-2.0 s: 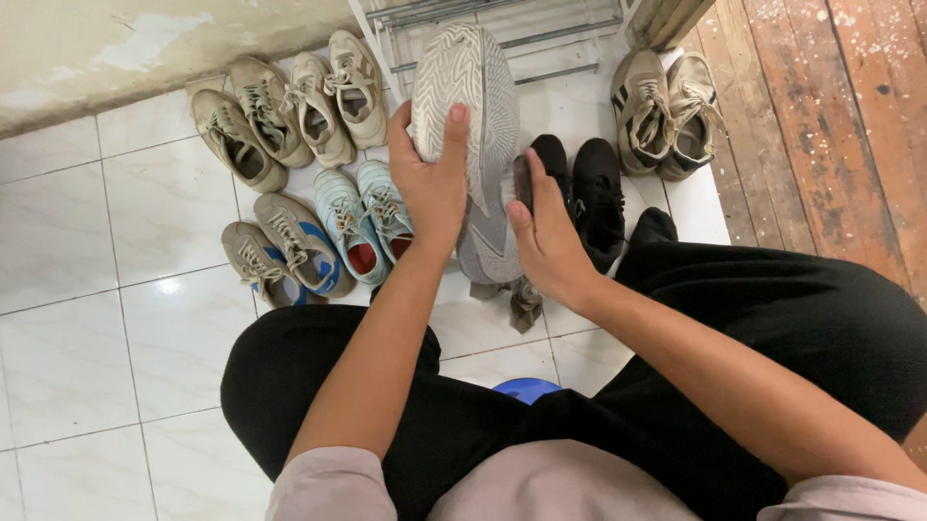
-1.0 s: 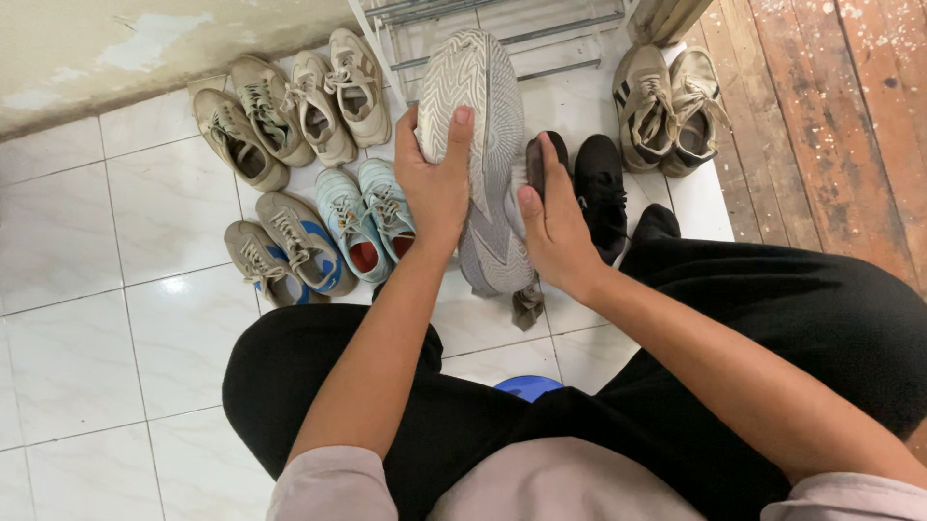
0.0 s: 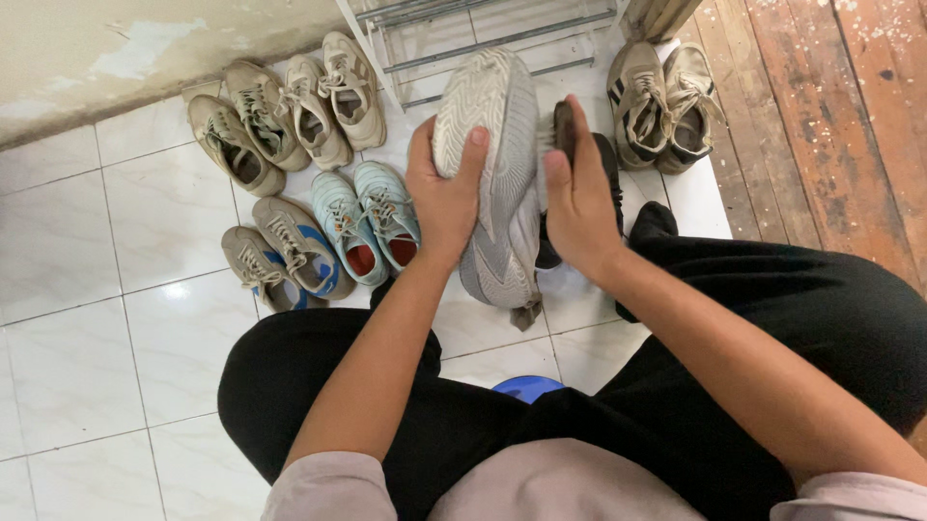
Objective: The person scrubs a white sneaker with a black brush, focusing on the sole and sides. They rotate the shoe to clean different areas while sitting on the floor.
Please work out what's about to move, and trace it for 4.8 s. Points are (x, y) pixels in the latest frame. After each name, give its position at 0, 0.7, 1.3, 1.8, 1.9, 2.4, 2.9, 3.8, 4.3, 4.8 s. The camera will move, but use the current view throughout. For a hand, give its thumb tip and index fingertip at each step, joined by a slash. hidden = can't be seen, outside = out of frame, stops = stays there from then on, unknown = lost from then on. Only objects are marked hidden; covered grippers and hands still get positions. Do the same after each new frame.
white sneaker with gray patterned sole: (497, 174) (480, 169) (485, 180) (500, 183) (504, 180) (495, 224) (499, 237) (485, 235) (494, 238) (483, 235)
black scrub brush: (559, 139) (521, 177) (590, 113) (571, 120) (558, 129) (557, 130) (519, 146) (536, 147) (511, 142) (532, 148)
left hand: (479, 132)/(455, 115) (458, 120)/(438, 115) (525, 197)/(511, 172) (551, 216)/(511, 144) (547, 206)/(483, 110) (482, 146)/(491, 155) (483, 157)/(496, 168) (458, 140)/(474, 155) (486, 155)/(487, 174) (461, 139)/(469, 157)
right hand: (553, 155)/(577, 105) (518, 193)/(535, 142) (564, 115)/(573, 116) (548, 156)/(570, 76) (546, 174)/(549, 85) (563, 151)/(565, 90) (525, 167)/(519, 107) (537, 165)/(541, 104) (517, 162)/(511, 108) (536, 161)/(539, 112)

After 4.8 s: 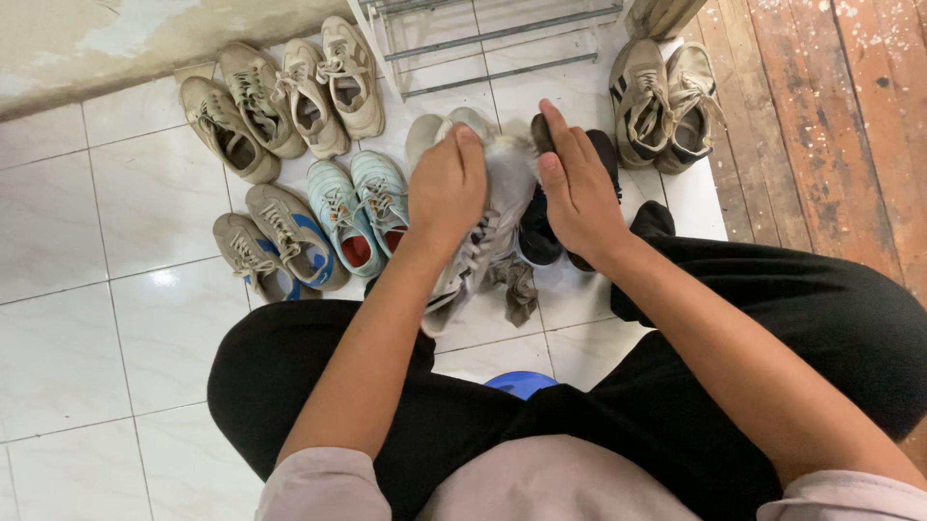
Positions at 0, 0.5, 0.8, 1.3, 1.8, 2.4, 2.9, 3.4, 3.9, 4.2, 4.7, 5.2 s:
white sneaker with gray patterned sole: (487, 229) (489, 232) (481, 214) (484, 229) (486, 238) (483, 237) (489, 235) (476, 232) (494, 246) (493, 234) (469, 225) (491, 242)
black scrub brush: (540, 142) (513, 149) (525, 140) (536, 144) (510, 148) (520, 143) (532, 132) (541, 149) (533, 129) (520, 126) (533, 159) (526, 144)
left hand: (468, 130)/(475, 149) (503, 157)/(503, 168) (459, 127)/(469, 155) (453, 131)/(472, 157) (493, 138)/(492, 179) (490, 124)/(489, 166) (503, 127)/(504, 166) (422, 102)/(455, 139) (482, 124)/(496, 174) (474, 120)/(489, 168) (411, 103)/(441, 123) (495, 134)/(495, 177)
right hand: (544, 155)/(549, 106) (528, 156)/(514, 118) (536, 151)/(526, 104) (546, 148)/(539, 104) (515, 149)/(505, 119) (531, 146)/(522, 112) (545, 132)/(533, 97) (511, 183)/(555, 95) (534, 149)/(538, 84) (531, 147)/(528, 85) (531, 178)/(548, 117) (520, 166)/(525, 102)

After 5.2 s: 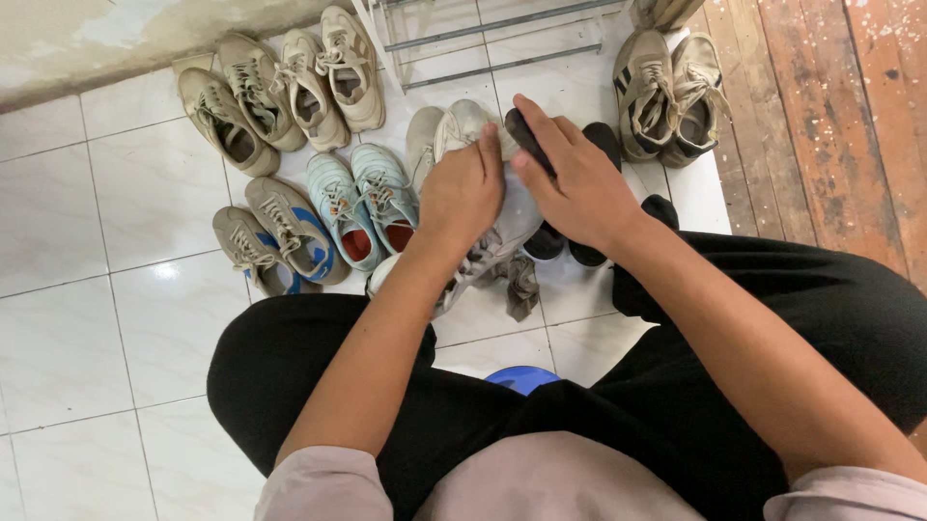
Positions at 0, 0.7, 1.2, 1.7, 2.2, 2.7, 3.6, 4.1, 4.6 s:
white sneaker with gray patterned sole: (490, 239) (489, 209) (485, 225) (483, 229) (460, 206) (474, 226) (494, 211) (483, 222) (481, 200)
black scrub brush: (524, 139) (575, 122) (527, 146) (521, 150) (529, 132) (507, 149) (560, 107) (509, 143) (550, 143)
left hand: (493, 129)/(494, 172) (484, 119)/(491, 158) (491, 139)/(485, 183) (504, 143)/(494, 184) (447, 121)/(446, 160) (483, 146)/(476, 187) (456, 132)/(473, 160) (477, 137)/(476, 176) (436, 130)/(443, 120)
right hand: (519, 161)/(524, 96) (544, 176)/(559, 70) (539, 154)/(524, 117) (532, 160)/(516, 125) (539, 144)/(524, 99) (520, 159)/(504, 125) (574, 107)/(565, 54) (508, 153)/(496, 107) (561, 155)/(564, 100)

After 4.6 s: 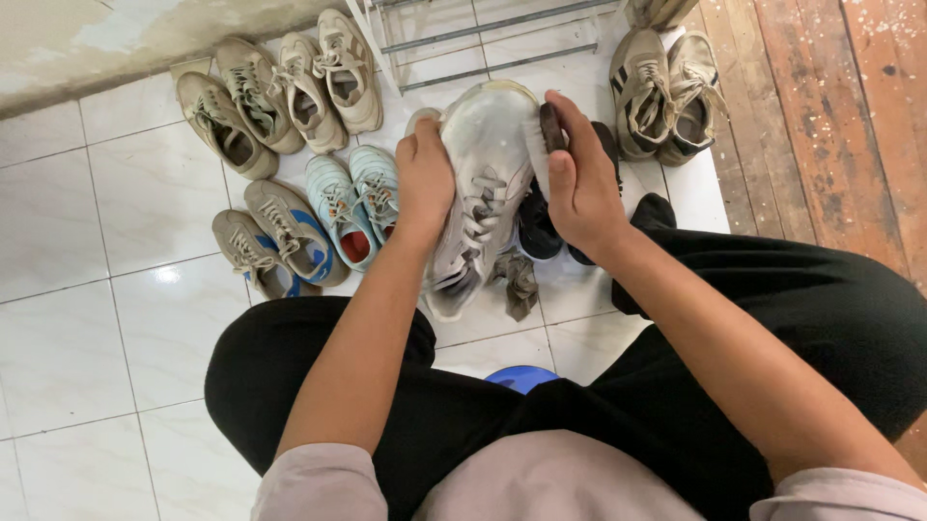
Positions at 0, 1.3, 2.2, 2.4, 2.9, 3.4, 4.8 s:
white sneaker with gray patterned sole: (478, 200) (440, 208) (486, 143) (492, 114) (443, 142) (495, 198) (479, 214)
black scrub brush: (545, 142) (535, 133) (569, 126) (587, 114) (536, 163) (551, 24) (483, 208)
left hand: (432, 131)/(439, 121) (502, 167)/(493, 180) (480, 150)/(445, 113) (440, 99)/(413, 96) (384, 63)/(378, 41) (464, 94)/(462, 96) (416, 110)/(436, 123)
right hand: (556, 154)/(558, 99) (539, 102)/(523, 114) (531, 146)/(541, 124) (533, 136)/(563, 96) (509, 214)/(527, 143) (553, 62)/outside (492, 235)/(450, 222)

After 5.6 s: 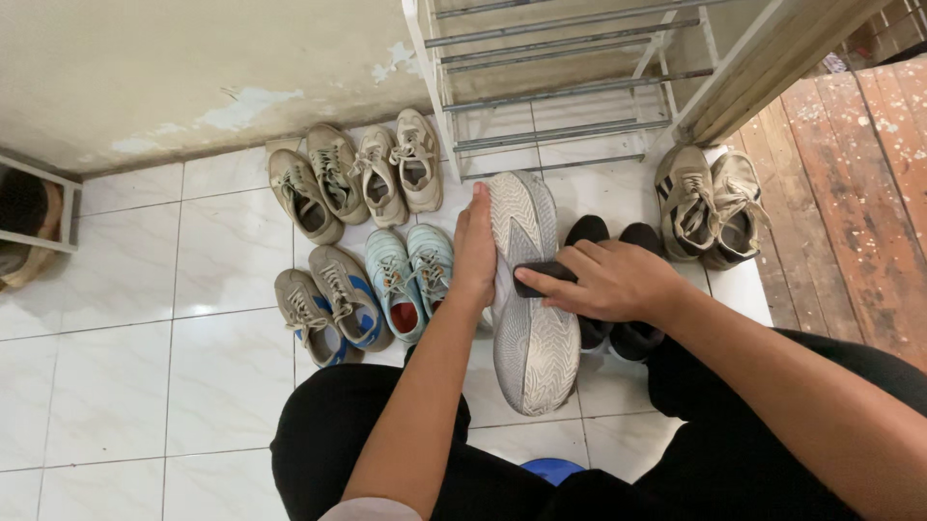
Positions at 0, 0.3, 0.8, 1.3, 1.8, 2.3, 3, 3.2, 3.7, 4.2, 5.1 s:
white sneaker with gray patterned sole: (527, 295) (532, 298) (526, 286) (523, 291) (524, 286) (526, 292) (504, 269) (526, 275) (523, 274) (528, 275) (531, 284)
black scrub brush: (543, 276) (557, 223) (544, 239) (549, 221) (534, 258) (556, 185) (538, 272) (608, 155) (586, 187) (550, 210) (565, 185)
left hand: (475, 188)/(498, 195) (493, 191)/(515, 203) (475, 186)/(489, 200) (492, 193)/(507, 207) (486, 193)/(496, 203) (504, 198)/(508, 205) (459, 183)/(472, 193) (488, 182)/(501, 196) (513, 190)/(500, 167) (487, 184)/(495, 173) (514, 192)/(516, 177)
right hand: (543, 299)/(516, 275) (552, 248)/(533, 213) (543, 270)/(524, 231) (543, 244)/(526, 211) (539, 277)/(507, 253) (548, 214)/(538, 168) (545, 300)/(510, 278) (606, 174)/(616, 136) (597, 183)/(584, 157) (548, 243)/(531, 196) (560, 216)/(548, 170)

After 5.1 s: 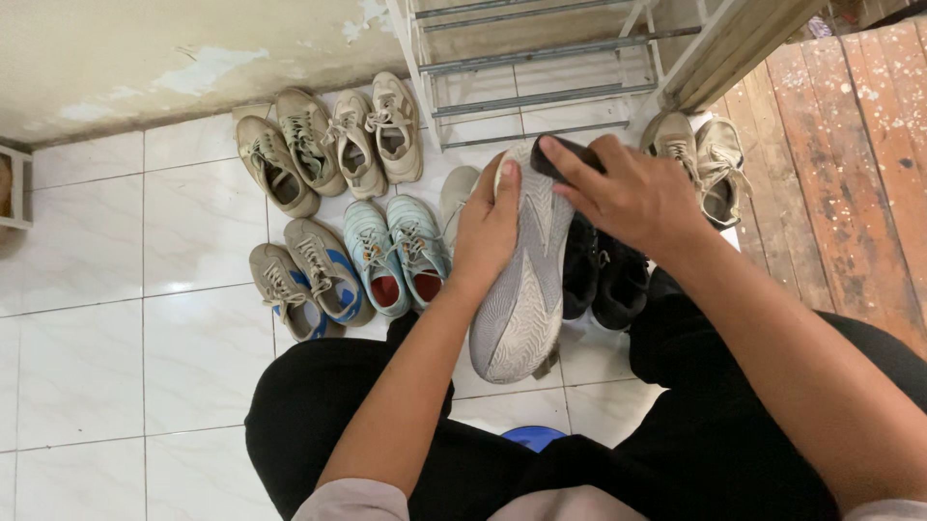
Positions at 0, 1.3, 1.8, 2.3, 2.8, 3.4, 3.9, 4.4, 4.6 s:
white sneaker with gray patterned sole: (524, 263) (521, 262) (525, 265) (532, 273) (501, 248) (518, 257) (499, 240) (529, 269) (520, 263)
black scrub brush: (562, 159) (549, 188) (553, 225) (573, 142) (525, 255) (587, 150) (528, 255) (594, 141) (560, 196)
left hand: (508, 165)/(510, 150) (499, 163)/(503, 153) (506, 166)/(517, 162) (533, 182)/(536, 171) (471, 153)/(485, 149) (491, 161)/(505, 160) (451, 156)/(475, 156) (511, 175)/(528, 193) (496, 164)/(501, 166)
right hand: (555, 191)/(544, 143) (547, 222)/(531, 176) (554, 247)/(524, 226) (575, 170)/(567, 126) (534, 273)/(501, 257) (577, 183)/(573, 133) (531, 272)/(504, 248) (581, 176)/(576, 122) (553, 233)/(536, 187)

